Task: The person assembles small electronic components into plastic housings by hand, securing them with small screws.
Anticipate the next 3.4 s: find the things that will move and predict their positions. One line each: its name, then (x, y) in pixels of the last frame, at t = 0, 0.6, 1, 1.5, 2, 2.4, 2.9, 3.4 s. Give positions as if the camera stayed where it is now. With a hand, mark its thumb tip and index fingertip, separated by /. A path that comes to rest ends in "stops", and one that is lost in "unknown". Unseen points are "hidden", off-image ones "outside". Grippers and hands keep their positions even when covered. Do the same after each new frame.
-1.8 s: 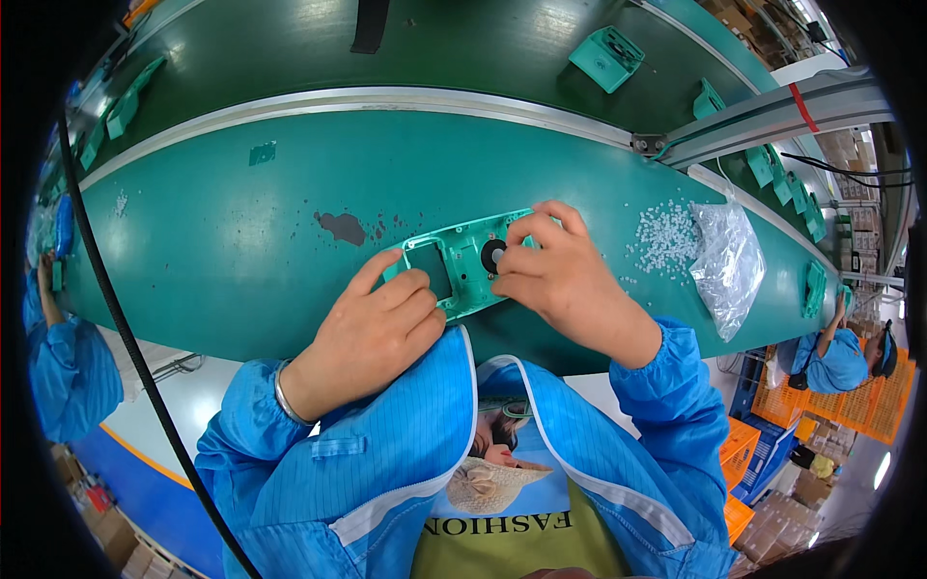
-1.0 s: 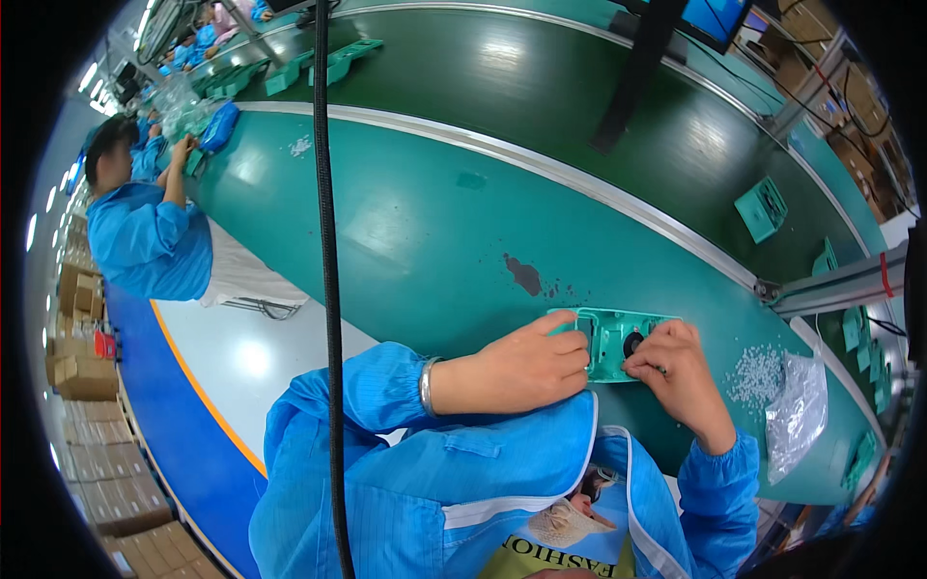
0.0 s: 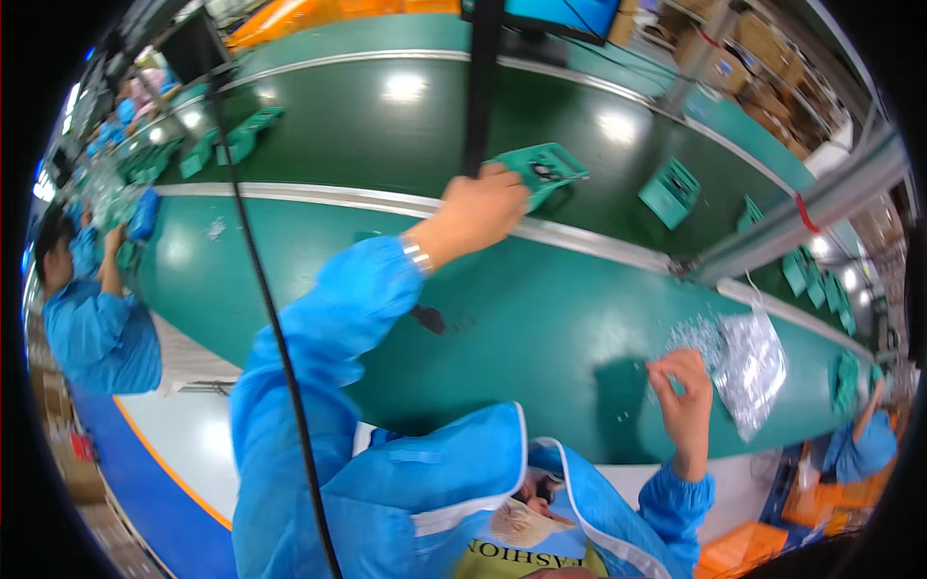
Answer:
green plastic housing with speaker: (536, 174) (557, 148) stops
green plastic housing with speaker: (248, 135) (272, 124) (250, 143) (481, 310) (533, 345) (531, 346) (520, 353) (507, 346)
left hand: (516, 212)/(511, 207) (282, 149)/(271, 131) (233, 162)/(231, 157) (407, 361)/(419, 346) (468, 396)/(481, 384) (470, 397)/(488, 383) (486, 407)/(502, 393) (489, 408)/(506, 393)
right hand: (649, 376)/(650, 371) (627, 376)/(628, 369) (688, 361)/(691, 355) (655, 321)/(658, 320) (654, 322)/(658, 318) (660, 320)/(662, 319) (562, 325)/(564, 320) (548, 321)/(551, 318)

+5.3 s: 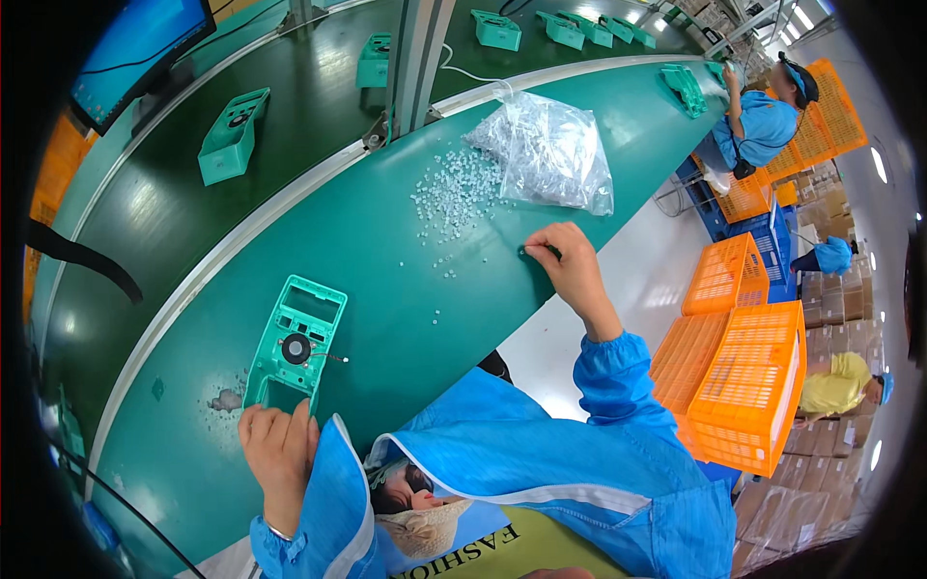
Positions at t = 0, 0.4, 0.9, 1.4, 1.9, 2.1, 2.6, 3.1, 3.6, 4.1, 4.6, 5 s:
green plastic housing with speaker: (294, 350) (293, 354) (307, 356) (310, 360) (308, 360) (309, 361) (310, 361) (309, 357) (217, 321) (173, 216) (183, 206) (183, 206)
left hand: (310, 420)/(304, 402) (311, 424)/(307, 405) (313, 425)/(311, 406) (311, 423)/(313, 407) (310, 423)/(312, 406) (310, 423)/(312, 406) (312, 423)/(312, 406) (310, 421)/(310, 404) (228, 372)/(224, 362) (161, 259)/(152, 245) (81, 418)/(76, 433) (82, 435)/(81, 437)
right hand: (526, 251)/(528, 248) (526, 252)/(525, 249) (354, 360)/(343, 356) (344, 371)/(336, 368) (348, 366)/(335, 368) (344, 367)/(334, 367) (340, 372)/(331, 370) (337, 366)/(330, 364) (373, 294)/(353, 285) (368, 330)/(354, 328) (390, 357)/(364, 346) (405, 351)/(379, 344)

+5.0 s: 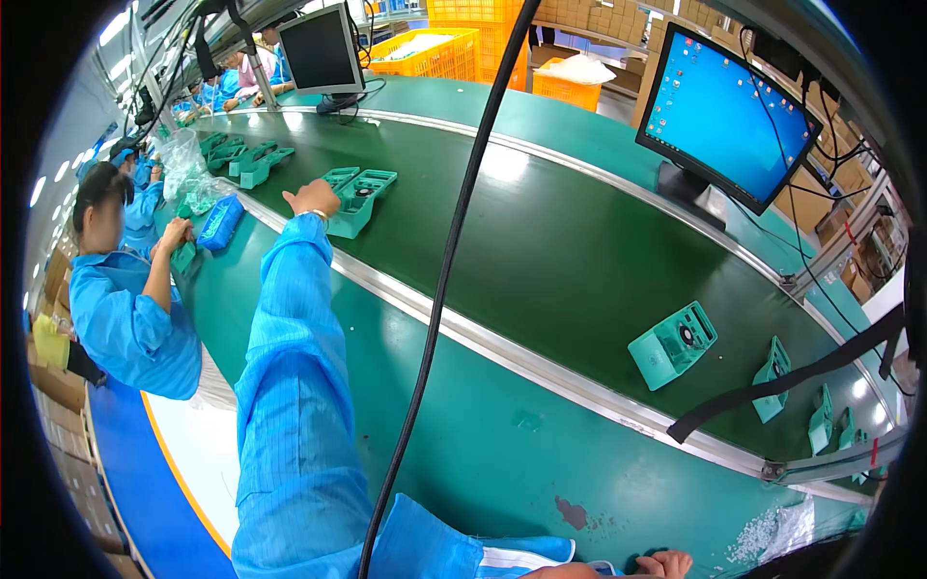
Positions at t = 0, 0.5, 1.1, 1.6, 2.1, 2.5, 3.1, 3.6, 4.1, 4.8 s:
green plastic housing with speaker: (335, 182) (461, 342) (657, 490) (660, 492) (650, 489) (651, 489) (633, 482) (632, 485) (628, 478) (655, 486)
green plastic housing with speaker: (361, 201) (454, 397) (622, 565) stops
left hand: (328, 201)/(322, 196) (382, 350)/(374, 343) (588, 531)/(591, 525) (591, 542)/(607, 530) (588, 527)/(599, 516) (599, 533)/(616, 515) (607, 539)/(620, 528) (611, 542)/(621, 530) (605, 536)/(618, 525) (603, 529)/(613, 519)
right hand: (635, 571)/(638, 557) (631, 566)/(633, 560) (718, 547)/(723, 545) (706, 545)/(710, 543) (709, 547)/(710, 545) (719, 541)/(720, 540) (673, 455)/(677, 453) (673, 455)/(674, 452) (659, 474)/(663, 460) (740, 529)/(742, 528)

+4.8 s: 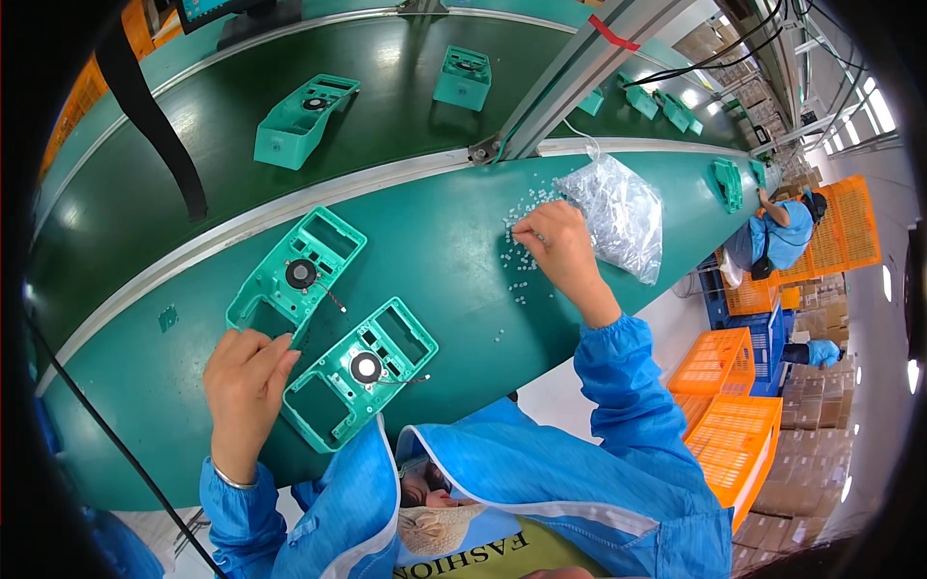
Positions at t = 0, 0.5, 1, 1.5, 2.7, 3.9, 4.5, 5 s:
right hand: (519, 236)/(520, 233) (514, 239)/(517, 235) (509, 244)/(510, 240) (512, 243)/(513, 238) (340, 294)/(334, 290) stops

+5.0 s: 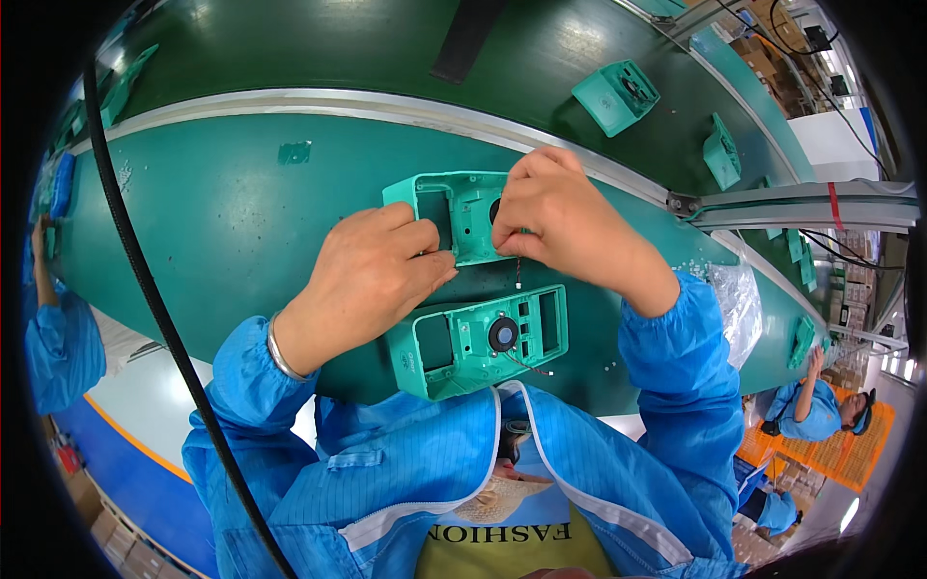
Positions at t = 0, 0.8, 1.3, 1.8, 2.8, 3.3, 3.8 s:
right hand: (508, 247)/(509, 240) (510, 249)/(508, 242) (505, 245)/(505, 241) (515, 243)/(509, 239) (511, 243)/(508, 239) (532, 238)/(538, 232) (511, 242)/(508, 241)

